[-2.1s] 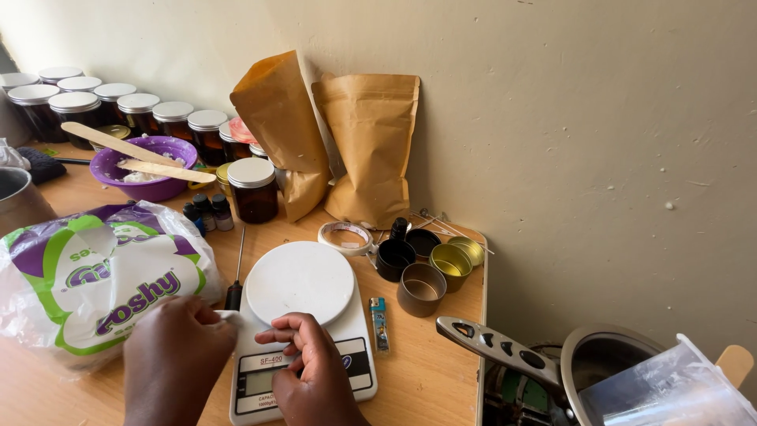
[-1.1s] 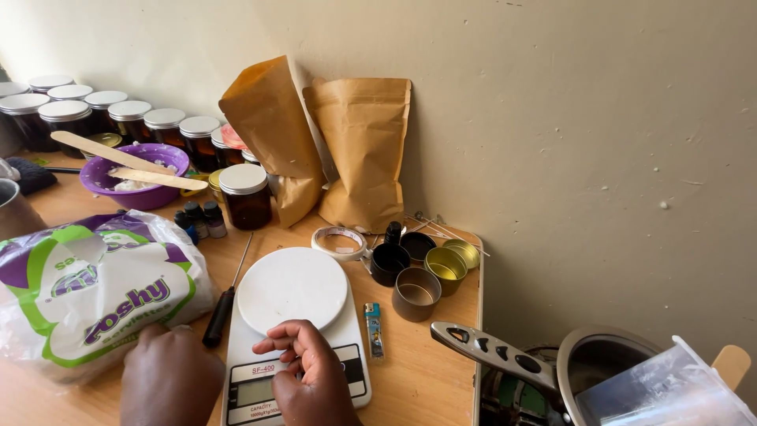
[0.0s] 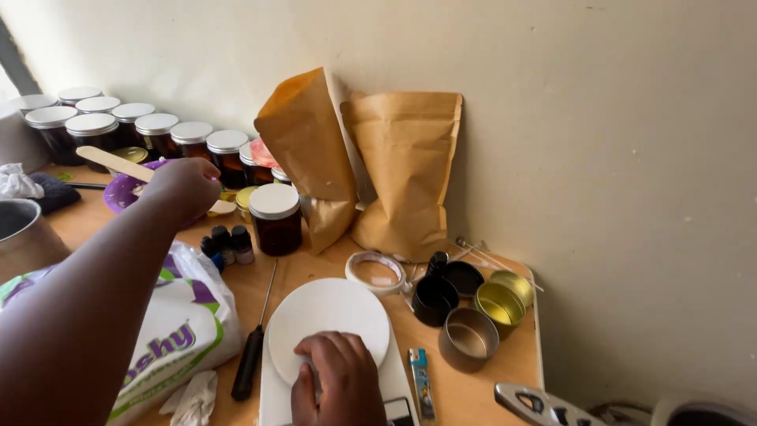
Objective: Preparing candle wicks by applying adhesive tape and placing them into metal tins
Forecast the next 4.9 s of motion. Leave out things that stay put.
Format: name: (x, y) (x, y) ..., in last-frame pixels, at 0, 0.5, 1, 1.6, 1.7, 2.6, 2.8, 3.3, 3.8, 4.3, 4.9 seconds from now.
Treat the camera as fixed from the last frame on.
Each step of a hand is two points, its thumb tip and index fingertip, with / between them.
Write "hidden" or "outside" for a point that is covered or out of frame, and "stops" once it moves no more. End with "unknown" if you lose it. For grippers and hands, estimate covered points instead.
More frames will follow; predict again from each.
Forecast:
yellow-handled scissors: hidden hidden (235, 164) (216, 226) (238, 272) (362, 303) (386, 312) (423, 305) (373, 289) (362, 268) (309, 409)
roll of white adhesive tape: (376, 272) (376, 272) (376, 272) (376, 272) (376, 272) (376, 272) (376, 272) (376, 272) (376, 272) (366, 273) (299, 357)
left hand: (209, 187)/(219, 180) (238, 213)/(219, 177) (232, 175)/(229, 168) (159, 239)/(164, 258) (199, 297)/(189, 301) (241, 350)/(275, 343) (226, 342)/(251, 358) (218, 329)/(240, 346) (221, 338)/(239, 371) (215, 335)/(236, 369) (288, 342)/(285, 331)
right hand: (308, 374)/(298, 354) (307, 371)/(300, 350) (306, 375)/(298, 352) (312, 376)/(302, 366) (319, 371)/(300, 370) (345, 343)/(346, 301) (358, 347)/(378, 295) (383, 325)/(402, 315) (406, 319)/(395, 282) (397, 293)/(384, 267) (335, 389)/(325, 381)

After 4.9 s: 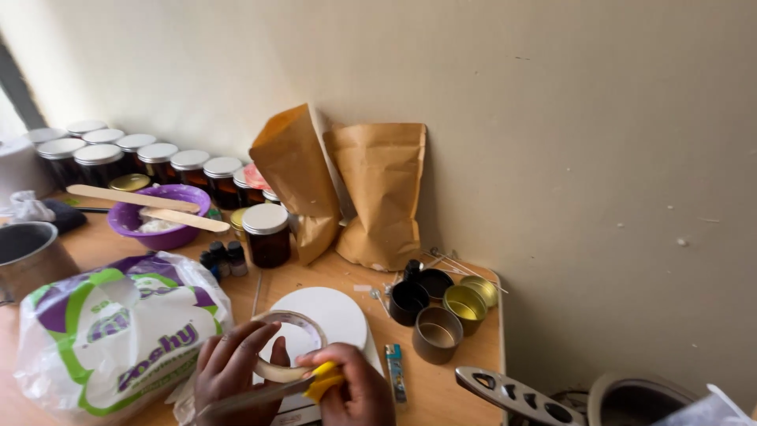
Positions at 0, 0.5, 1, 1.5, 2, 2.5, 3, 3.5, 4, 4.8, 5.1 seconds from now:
yellow-handled scissors: (296, 386) (358, 345) (354, 337) (366, 343) (371, 321) (344, 349) (349, 319) (335, 336) (345, 335) (339, 369) (328, 370)
roll of white adhesive tape: (287, 346) (274, 334) (298, 327) (286, 351) (269, 354) (278, 333) (298, 351) (296, 351) (292, 366) (252, 384) (250, 402)
left hand: (278, 335)/(275, 325) (249, 328)/(254, 321) (313, 359)/(306, 310) (310, 353)/(306, 361) (286, 337)/(292, 333) (296, 335)/(297, 329) (314, 374)/(315, 321) (311, 378)/(321, 326) (318, 359)/(310, 372) (263, 327)/(265, 333) (253, 334)/(255, 333)
right hand: (318, 370)/(309, 362) (308, 342)/(345, 330) (320, 336)/(347, 330) (322, 341)/(342, 324) (328, 342)/(348, 322) (302, 356)/(325, 333) (345, 350)/(342, 331) (317, 356)/(334, 348) (315, 350)/(335, 337) outside/(330, 354) outside/(330, 373)

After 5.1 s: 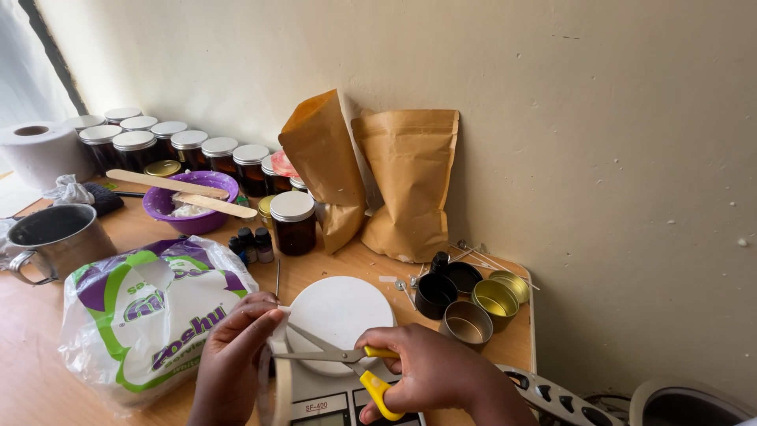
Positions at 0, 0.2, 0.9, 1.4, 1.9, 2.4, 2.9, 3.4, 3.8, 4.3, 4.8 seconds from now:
yellow-handled scissors: (352, 357) (343, 363) (342, 368) (339, 372) (341, 373) (339, 377) (378, 335) (402, 301) (374, 313) (383, 314) (383, 314)
roll of white adhesive tape: (276, 385) (278, 393) (275, 397) (267, 392) (269, 391) (271, 392) (292, 395) stops
small piece of white tape: hidden hidden hidden hidden hidden (291, 320) (276, 302) (298, 306) (306, 314) (344, 340) (408, 271)
left hand: (278, 318)/(280, 316) (287, 323)/(285, 333) (288, 327)/(291, 336) (280, 321)/(285, 339) (288, 322)/(288, 332) (284, 316)/(287, 326) (269, 305)/(272, 298) (295, 313)/(291, 303) (302, 315)/(302, 306) (331, 340)/(332, 341) (266, 303)/(268, 317)
right hand: (364, 424)/(354, 360) (361, 421)/(338, 358) (371, 408)/(337, 362) (352, 413)/(330, 367) (356, 404)/(330, 379) (373, 403)/(340, 372) (355, 380)/(349, 301) (387, 314)/(408, 306) (396, 331)/(382, 318) (351, 341)/(336, 330) (374, 280)/(397, 260)

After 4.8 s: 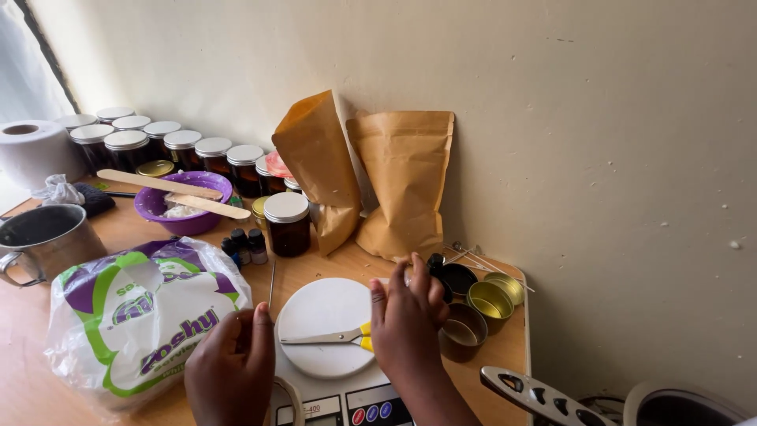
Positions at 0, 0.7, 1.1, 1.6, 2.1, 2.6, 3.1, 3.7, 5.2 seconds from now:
yellow-handled scissors: (350, 337) (349, 336) (351, 353) (365, 267) stops
roll of white adhesive tape: (287, 405) (287, 405) (287, 405) (287, 405) (287, 405) (287, 405) (287, 405) (287, 405) (267, 418)
white digital kitchen scale: (334, 362) (334, 362) (334, 362) (327, 353) (334, 321) (340, 323) stops
bronze metal tin: (461, 333) (461, 333) (461, 333) (461, 333) (461, 333) (470, 331) (414, 335) (296, 335) (376, 398)
left hand: (263, 307)/(266, 322) (268, 313)/(272, 330) (271, 312)/(275, 334) (327, 407)/(353, 390) (350, 405)/(351, 345) (359, 378)/(349, 345) (355, 367)/(345, 327) (322, 345)/(284, 306) (266, 389)/(281, 366)
right hand: (374, 283)/(397, 263) (352, 361)/(350, 330) (382, 373)/(356, 336) (371, 344)/(345, 323) (408, 338)/(406, 299) (419, 357)/(427, 303) (419, 364)/(395, 311) (381, 366)/(368, 369) (382, 339)/(362, 348)

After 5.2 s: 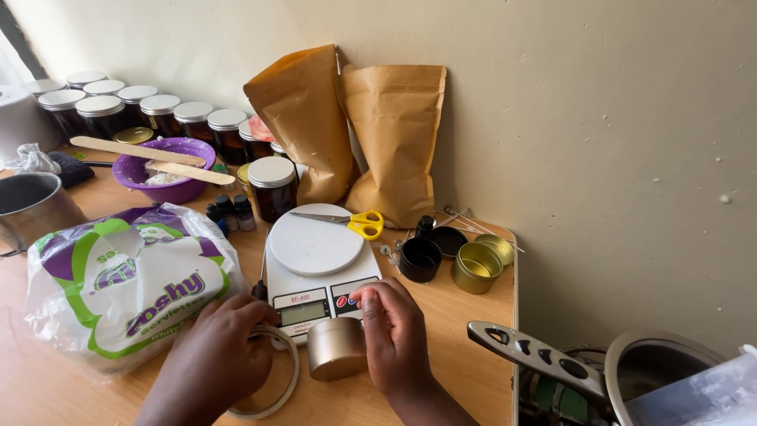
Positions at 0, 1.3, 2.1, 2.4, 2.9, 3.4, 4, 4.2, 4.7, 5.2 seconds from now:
roll of white adhesive tape: (260, 372) (306, 342) (309, 336) (311, 339) (322, 353) (311, 347) (313, 350) (308, 355) (299, 364) (312, 368)
left hand: (258, 345)/(273, 324) (304, 313)/(306, 302) (333, 371)/(333, 304) (334, 373)/(335, 304) (339, 399)/(345, 322) (338, 358)/(332, 318) (316, 386)/(345, 322) (308, 394)/(327, 322) (323, 399)/(331, 327) (358, 336)/(358, 341)
right hand: (369, 293)/(350, 302) (331, 323)/(335, 332) (331, 330)/(334, 325) (333, 325)/(338, 331) (367, 309)/(363, 314) (353, 319)/(355, 328) (383, 309)/(374, 309) (394, 312)/(383, 307) (388, 291)/(383, 294) (358, 304)/(358, 314)

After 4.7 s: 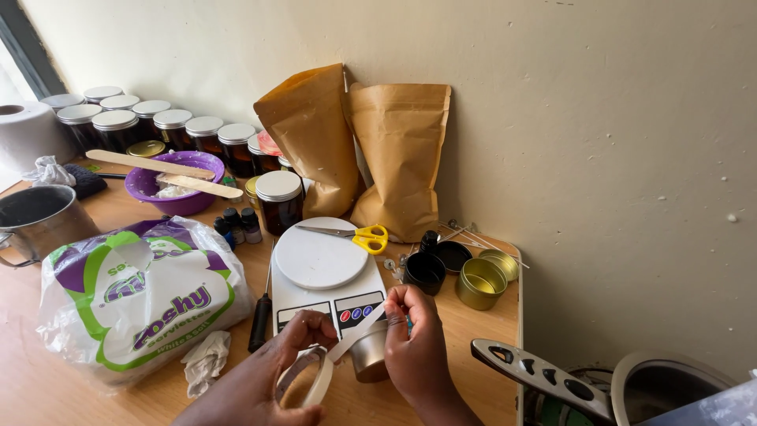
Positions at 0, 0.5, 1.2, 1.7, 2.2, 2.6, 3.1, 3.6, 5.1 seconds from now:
yellow-handled scissors: (352, 234) (352, 234) (352, 234) (352, 234) (352, 234) (346, 232) (346, 234) (365, 279) (369, 388)
roll of white adhesive tape: (304, 381) (319, 389) (310, 386) (318, 387) (308, 398) (308, 392) (308, 394) (314, 406) (307, 413)
left hand: (326, 414)/(335, 341) (362, 351)/(361, 356) (274, 289)/(289, 289) (272, 294)/(289, 294) (274, 287)/(296, 290) (274, 284)/(298, 288) (278, 287)/(303, 284) (292, 293)/(325, 288) (315, 304)/(342, 301)
right hand: (392, 305)/(387, 309) (362, 319)/(362, 329) (291, 418)/(305, 356) (314, 376)/(321, 383) (339, 374)/(332, 345) (369, 242)/(355, 221) (365, 245)/(359, 241) (349, 341)/(361, 276) (415, 407)/(375, 376)

